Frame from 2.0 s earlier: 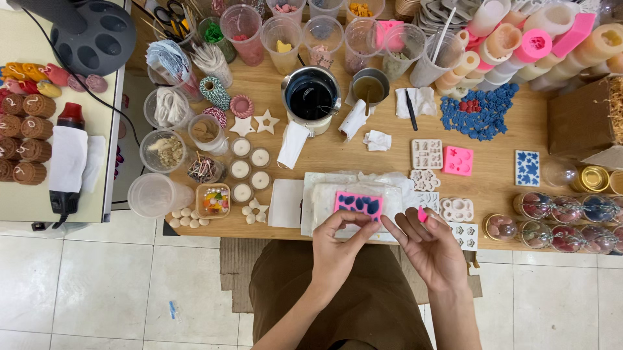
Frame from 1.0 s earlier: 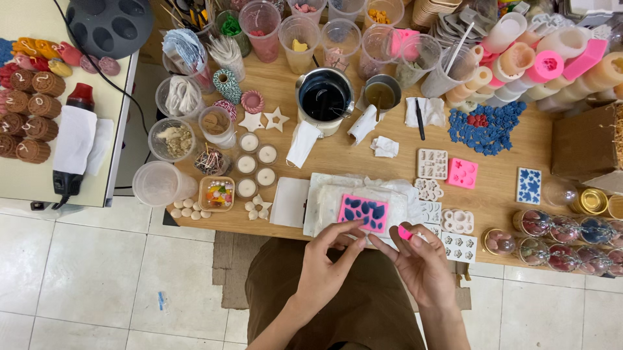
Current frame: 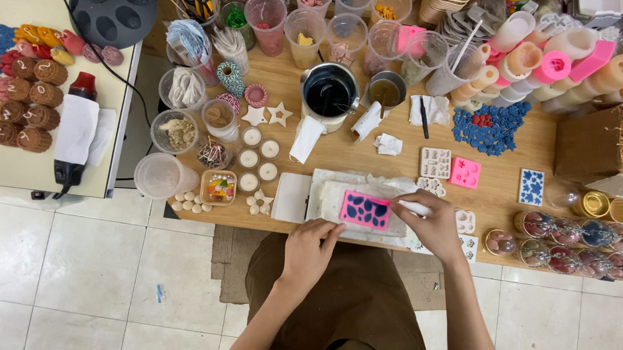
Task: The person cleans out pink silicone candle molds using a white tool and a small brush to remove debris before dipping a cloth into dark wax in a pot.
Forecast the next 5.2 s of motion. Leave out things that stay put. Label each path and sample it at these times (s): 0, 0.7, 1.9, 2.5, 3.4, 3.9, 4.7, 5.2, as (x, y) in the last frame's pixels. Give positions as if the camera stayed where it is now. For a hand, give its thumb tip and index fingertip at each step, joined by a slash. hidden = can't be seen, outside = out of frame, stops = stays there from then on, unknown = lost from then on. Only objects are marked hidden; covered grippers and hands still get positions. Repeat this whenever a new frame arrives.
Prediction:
small pink spatula with white handle: (409, 206) (389, 192) (387, 191) (385, 192) (388, 189) (383, 194) (380, 194) (388, 189)
left hand: (341, 225)/(335, 225) (351, 225)/(347, 193) (351, 223)/(346, 193) (351, 223)/(346, 193) (351, 222)/(346, 193) (351, 222)/(346, 193) (351, 213)/(344, 198) (339, 185)/(336, 169)
right hand: (396, 207)/(397, 201) (380, 197)/(380, 191) (378, 197)/(379, 192) (376, 198)/(377, 192) (378, 195)/(377, 191) (374, 199)/(374, 196) (371, 200)/(370, 196) (378, 195)/(374, 191)

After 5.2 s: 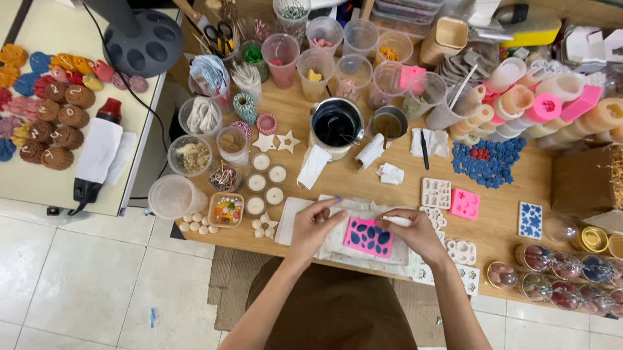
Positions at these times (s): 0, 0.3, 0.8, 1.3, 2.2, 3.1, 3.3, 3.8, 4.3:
small pink spatula with white handle: (390, 220) (392, 218) (390, 219) (386, 225) (377, 131) (422, 175) (415, 230) (414, 232) (410, 231)
left hand: (344, 214)/(341, 199) (331, 131)/(333, 128) (331, 194)/(326, 179) (340, 258)/(336, 239) (342, 259)/(338, 234) (354, 267)/(340, 213) (356, 260)/(348, 209) (354, 255)/(362, 209) (350, 252)/(364, 207)
right hand: (381, 226)/(377, 221) (380, 223)/(377, 219) (381, 224)/(379, 217) (378, 231)/(376, 223) (377, 133)/(373, 121) (417, 179)/(418, 171) (410, 233)/(409, 227) (410, 236)/(409, 228) (404, 234)/(403, 227)

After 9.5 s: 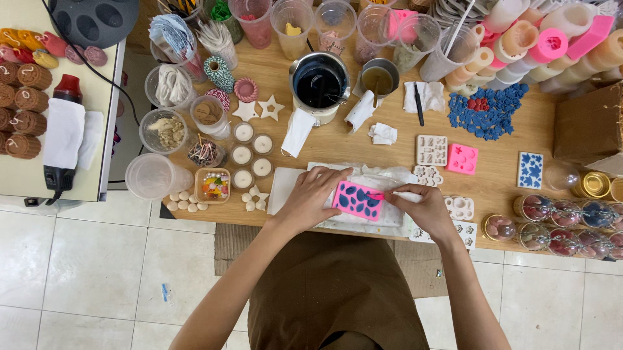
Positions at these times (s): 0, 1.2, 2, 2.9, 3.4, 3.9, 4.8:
small pink spatula with white handle: (395, 195) (397, 105) (372, 83) (402, 197) (398, 199) (403, 198) (361, 78)
right hand: (389, 199)/(388, 194) (397, 107)/(392, 108) (378, 91)/(367, 76) (395, 199)/(397, 193) (393, 201)/(396, 196) (395, 201)/(394, 195) (370, 85)/(348, 77)

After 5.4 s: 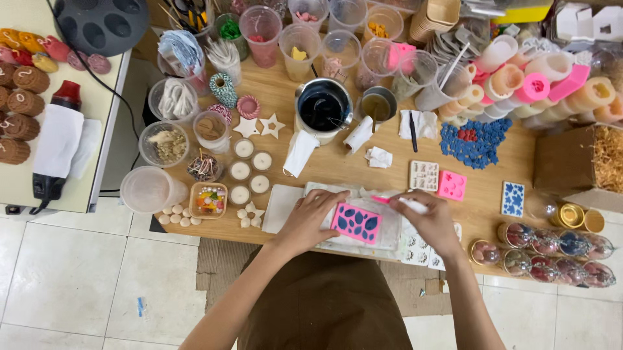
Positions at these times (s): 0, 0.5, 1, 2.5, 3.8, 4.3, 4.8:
small pink spatula with white handle: (401, 202) (395, 221) (391, 222) (363, 104) (432, 244) (434, 241) (427, 240)
left hand: (338, 237)/(347, 192) (338, 238)/(346, 193) (338, 238)/(345, 194) (337, 237)/(345, 193) (348, 241)/(348, 195) (349, 247)/(336, 205) (345, 245)/(342, 213)
right hand: (396, 204)/(395, 199) (388, 222)/(389, 217) (385, 223)/(383, 219) (371, 113)/(355, 105) (431, 244)/(425, 240) (433, 239)/(429, 236) (426, 240)/(422, 235)

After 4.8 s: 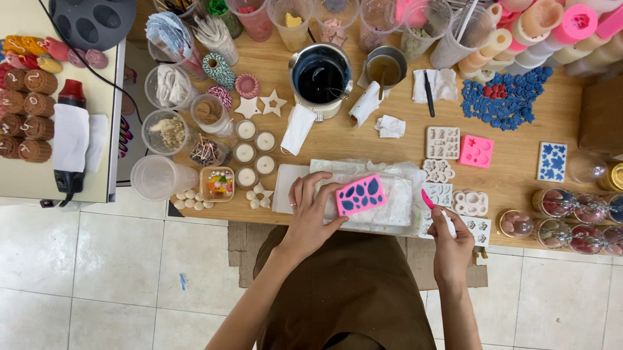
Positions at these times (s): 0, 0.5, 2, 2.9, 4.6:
pink silicone mold with blue wax leaves: (360, 195) (355, 193) (355, 188) (356, 192) (435, 208)
small pink spatula with white handle: (439, 212) (438, 211) (404, 186) (427, 188) (482, 225)
left hand: (346, 220)/(340, 187) (340, 215)/(330, 180) (340, 208)/(333, 170) (342, 212)/(340, 176) (418, 234)/(423, 174)
right hand: (438, 212)/(434, 208) (434, 210)/(434, 207) (403, 188)/(401, 186) (424, 188)/(417, 189) (466, 221)/(468, 223)

